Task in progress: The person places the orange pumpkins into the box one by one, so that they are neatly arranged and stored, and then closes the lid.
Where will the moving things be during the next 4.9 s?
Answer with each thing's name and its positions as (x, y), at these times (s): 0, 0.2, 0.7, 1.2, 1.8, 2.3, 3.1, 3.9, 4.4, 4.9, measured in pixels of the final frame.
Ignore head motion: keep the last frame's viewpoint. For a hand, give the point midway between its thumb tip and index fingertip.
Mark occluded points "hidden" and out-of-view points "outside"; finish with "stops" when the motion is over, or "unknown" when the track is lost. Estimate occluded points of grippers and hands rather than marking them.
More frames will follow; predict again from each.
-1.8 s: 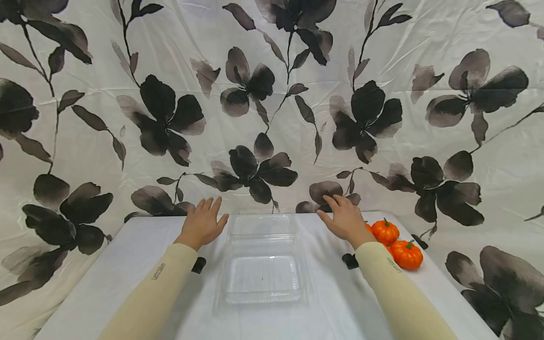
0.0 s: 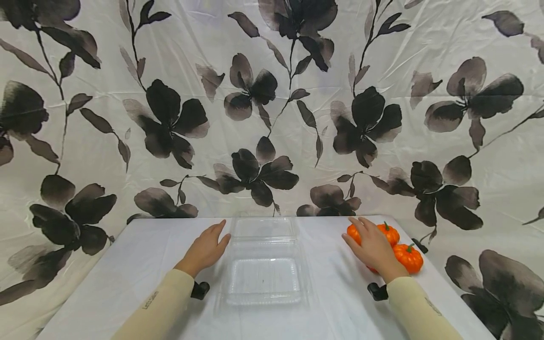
small orange pumpkin: hidden hidden hidden (374, 257) (374, 257) (374, 257) (373, 257) (369, 257) (362, 256) (352, 253)
left hand: (220, 226) (219, 228) (219, 233) (221, 238) (222, 242) (222, 246) stops
right hand: (337, 225) (339, 227) (346, 233) (354, 237) (360, 241) (361, 244) (363, 248) (360, 251) (352, 249) (342, 247)

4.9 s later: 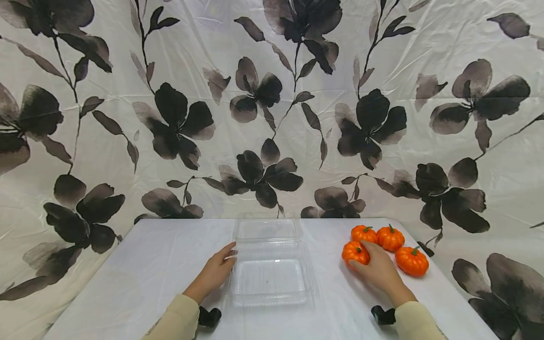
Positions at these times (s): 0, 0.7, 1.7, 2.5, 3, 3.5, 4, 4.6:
small orange pumpkin: (356, 255) (342, 249) (314, 250) (293, 260) (281, 264) (271, 268) (261, 272) (254, 275)
right hand: (346, 249) (331, 244) (304, 245) (282, 255) (269, 260) (261, 263) (251, 267) (245, 269)

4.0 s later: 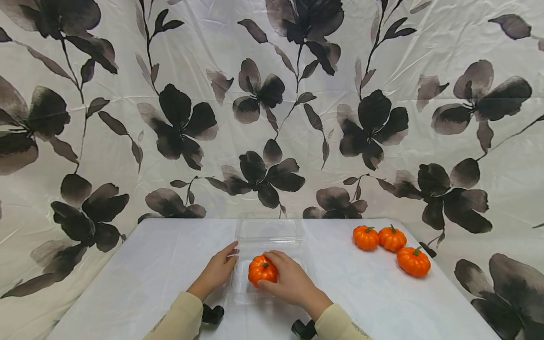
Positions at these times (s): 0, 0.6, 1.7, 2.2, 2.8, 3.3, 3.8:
small orange pumpkin: (264, 271) (257, 274) (252, 279) stops
right hand: (253, 266) (247, 268) (242, 272) (240, 274) (241, 272) (250, 265) (265, 255)

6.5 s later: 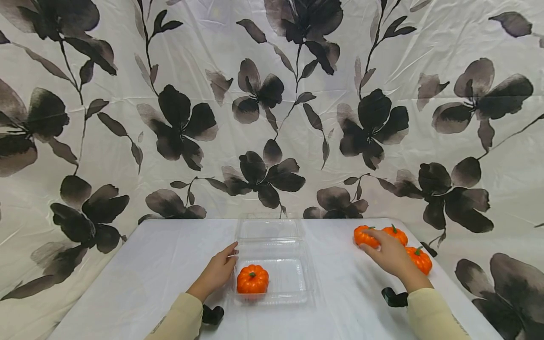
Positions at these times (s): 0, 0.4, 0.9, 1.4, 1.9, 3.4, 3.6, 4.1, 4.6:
right hand: (352, 236) (363, 235) (374, 233) (388, 236) (396, 239) (406, 247) (404, 249) stops

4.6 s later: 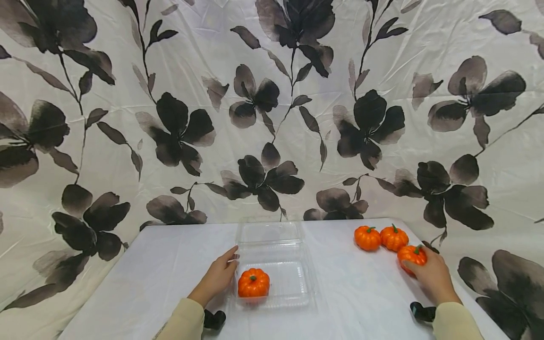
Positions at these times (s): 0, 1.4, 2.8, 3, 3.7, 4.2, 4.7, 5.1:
orange pumpkin with long green stem: (412, 259) (380, 243) (345, 246) (341, 246) (324, 252) (315, 256) (305, 261) (299, 265)
right hand: (404, 251) (369, 237) (333, 240) (329, 242) (313, 247) (304, 251) (294, 255) (288, 259)

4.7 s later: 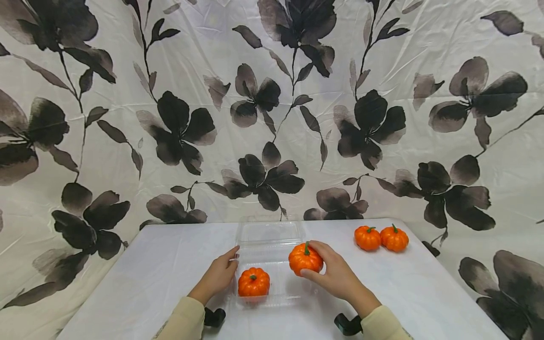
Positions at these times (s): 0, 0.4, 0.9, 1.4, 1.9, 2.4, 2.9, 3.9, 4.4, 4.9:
orange pumpkin with long green stem: (306, 261) (300, 264) (295, 269) (292, 273) (290, 278) stops
right hand: (295, 254) (288, 259) (283, 263) (280, 268) (278, 272) (277, 274) (275, 275) (276, 275) (279, 267) (286, 255)

